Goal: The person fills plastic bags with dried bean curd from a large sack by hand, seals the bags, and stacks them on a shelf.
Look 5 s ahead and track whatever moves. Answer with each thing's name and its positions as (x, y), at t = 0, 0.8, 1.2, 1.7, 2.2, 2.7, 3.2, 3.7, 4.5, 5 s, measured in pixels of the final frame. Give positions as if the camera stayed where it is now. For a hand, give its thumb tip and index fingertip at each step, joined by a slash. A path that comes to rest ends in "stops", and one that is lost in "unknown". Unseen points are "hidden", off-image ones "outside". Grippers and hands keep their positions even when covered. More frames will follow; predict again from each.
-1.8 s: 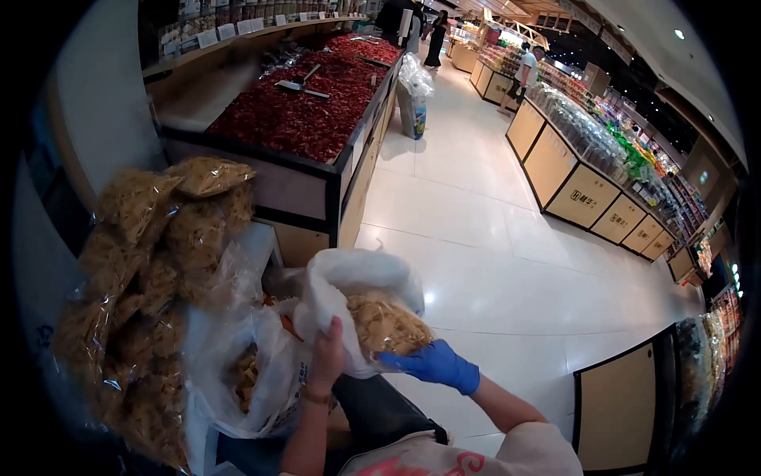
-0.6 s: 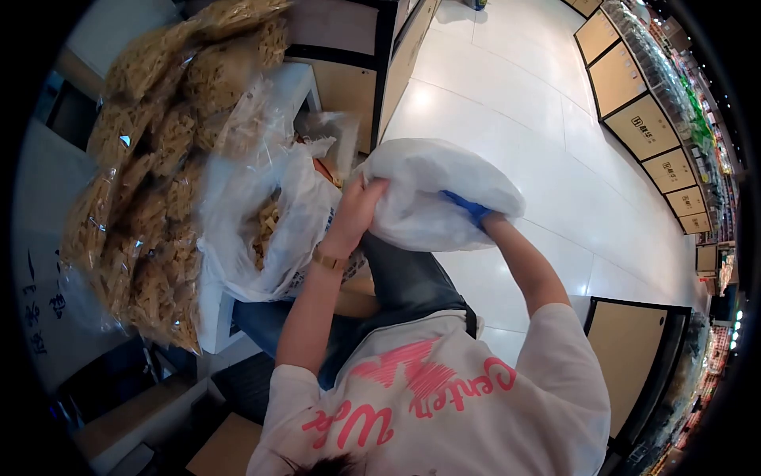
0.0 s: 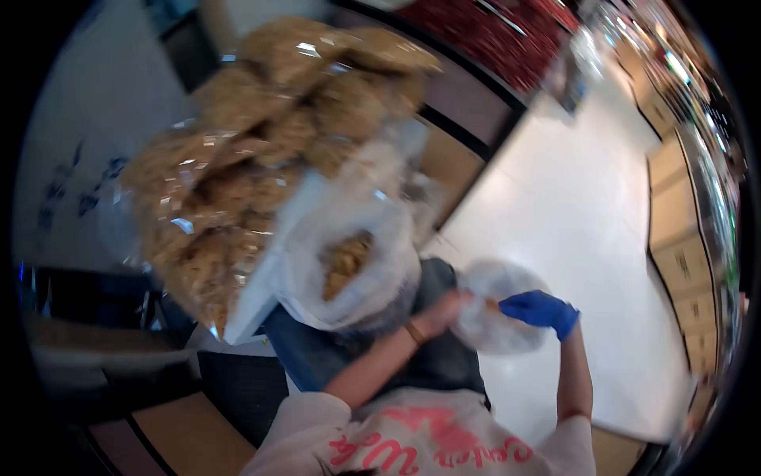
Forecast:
white plastic carrier bag: (502, 307) (475, 335) (475, 326) (496, 311) (503, 314) (484, 287) (513, 314) (498, 325) (491, 290) (493, 298)
clear packet of dried bean curd: (235, 101) (169, 152) (501, 133) (472, 380) (439, 387) (458, 356) (459, 392) (469, 362) (486, 304) (485, 301)
left hand: (471, 293)/(480, 294) (470, 319)/(477, 310) (472, 315)/(477, 313) (490, 295)/(505, 303) (503, 369)/(507, 361) (452, 258)/(476, 258) (513, 357)/(521, 353) (481, 420)/(491, 409) (447, 246)/(461, 237) (462, 261)/(465, 234)
right hand: (505, 309)/(505, 306) (160, 164)/(142, 137) (518, 123)/(496, 128) (495, 314)/(486, 314) (494, 288)/(488, 276) (496, 312)/(493, 298) (495, 364)/(493, 348) (500, 320)/(506, 297) (523, 325)/(536, 294) (546, 292)/(545, 277)

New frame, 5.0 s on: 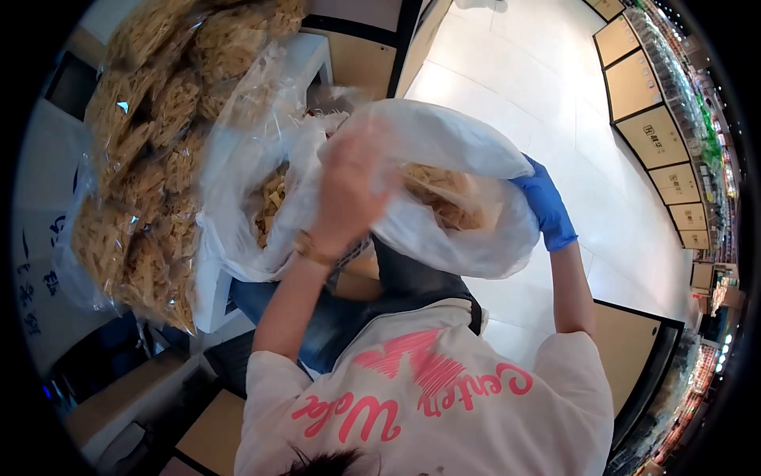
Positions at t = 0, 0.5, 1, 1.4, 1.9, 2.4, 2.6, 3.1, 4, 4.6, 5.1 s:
white plastic carrier bag: (442, 190) (449, 203) (443, 184) (436, 186) (434, 182) (466, 190) (438, 193) (461, 210) (446, 207) (484, 204) (450, 188)
clear packet of dried bean curd: (442, 196) (449, 204) (432, 190) (427, 194) (427, 184) hidden hidden hidden hidden (485, 225) hidden
clear packet of dried bean curd: (112, 125) (112, 125) (112, 125) (109, 231) (62, 304) (402, 202) (390, 182) (416, 204) (457, 230) (468, 218) (458, 208)
left hand: (379, 155)/(372, 124) (427, 272)/(422, 260) (97, 269)/(84, 275) (86, 249)/(88, 262) (84, 326)/(82, 309) (404, 238)/(372, 213) (402, 214)/(372, 200) (427, 246)/(429, 229) (464, 231)/(446, 202) (470, 267)/(466, 244) (141, 208)/(125, 198)
right hand: (504, 169)/(499, 152) (534, 180)/(520, 167) (534, 185)/(531, 159) (535, 191)/(528, 168) (544, 196)/(538, 176) (516, 189)/(516, 168) (464, 208)/(483, 175) (499, 209)/(505, 175) (481, 242)/(483, 195) (538, 199)/(545, 165) (517, 180)/(508, 167)

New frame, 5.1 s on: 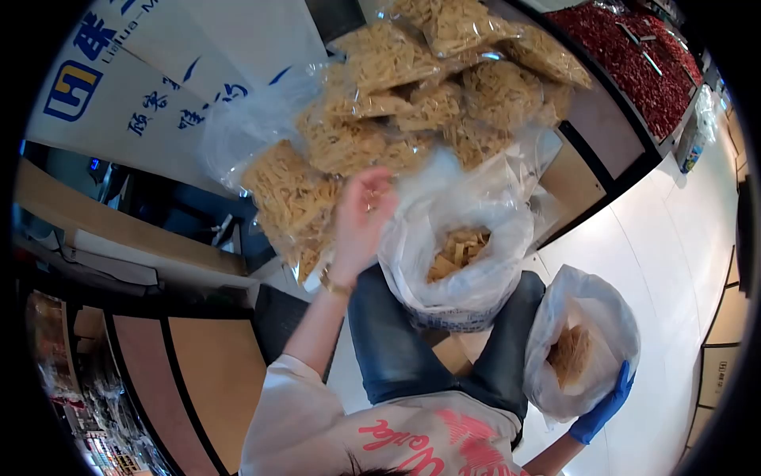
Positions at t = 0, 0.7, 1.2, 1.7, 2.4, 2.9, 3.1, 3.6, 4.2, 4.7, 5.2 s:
white plastic carrier bag: (583, 339) (591, 345) (593, 350) (593, 351) (581, 350) (576, 335) (581, 341) (589, 367) (607, 379) (585, 357) (587, 373)
clear packet of dried bean curd: (568, 353) (583, 356) (586, 359) (594, 363) hidden hidden hidden hidden hidden hidden hidden
clear packet of dried bean curd: (452, 24) (459, 17) outside (545, 351) (528, 369) (539, 367) (557, 354) (562, 387) (570, 399) (537, 398) (567, 392)
left hand: (385, 175)/(374, 152) (453, 46)/(451, 10) outside (584, 276)/(573, 284) (565, 340)/(558, 327) (568, 383)/(584, 354) (581, 395)/(599, 377) (597, 397)/(611, 379) (595, 364)/(594, 363) (570, 364)/(578, 351) (543, 263)/(551, 249)
right hand: (625, 363)/(625, 349) (623, 364)/(629, 349) (624, 365)/(629, 350) (621, 367)/(634, 349) (593, 379)/(612, 353) (580, 370)/(597, 342) (597, 366)/(616, 337) (618, 387)/(640, 367) (643, 399)/(670, 378) (570, 378)/(588, 348) (619, 388)/(640, 364)

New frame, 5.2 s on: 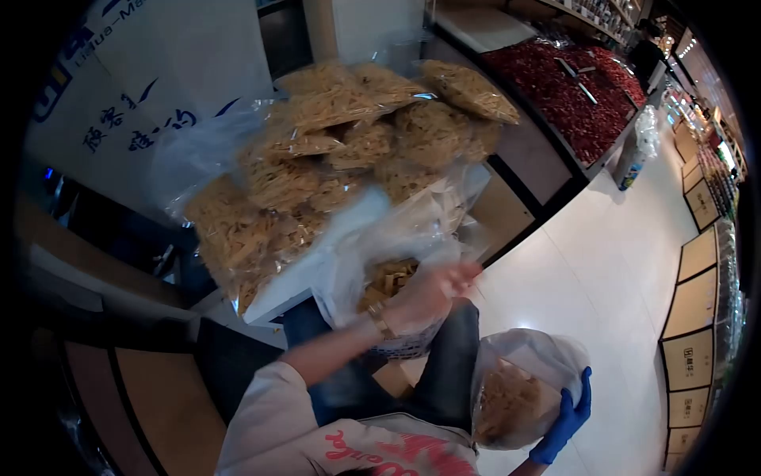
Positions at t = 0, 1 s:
white plastic carrier bag: (529, 383) (538, 371)
clear packet of dried bean curd: (511, 402) (524, 391)
left hand: (466, 286)/(474, 274) (248, 131)/(253, 107)
right hand: (565, 392)/(584, 368) (570, 376)/(591, 354)

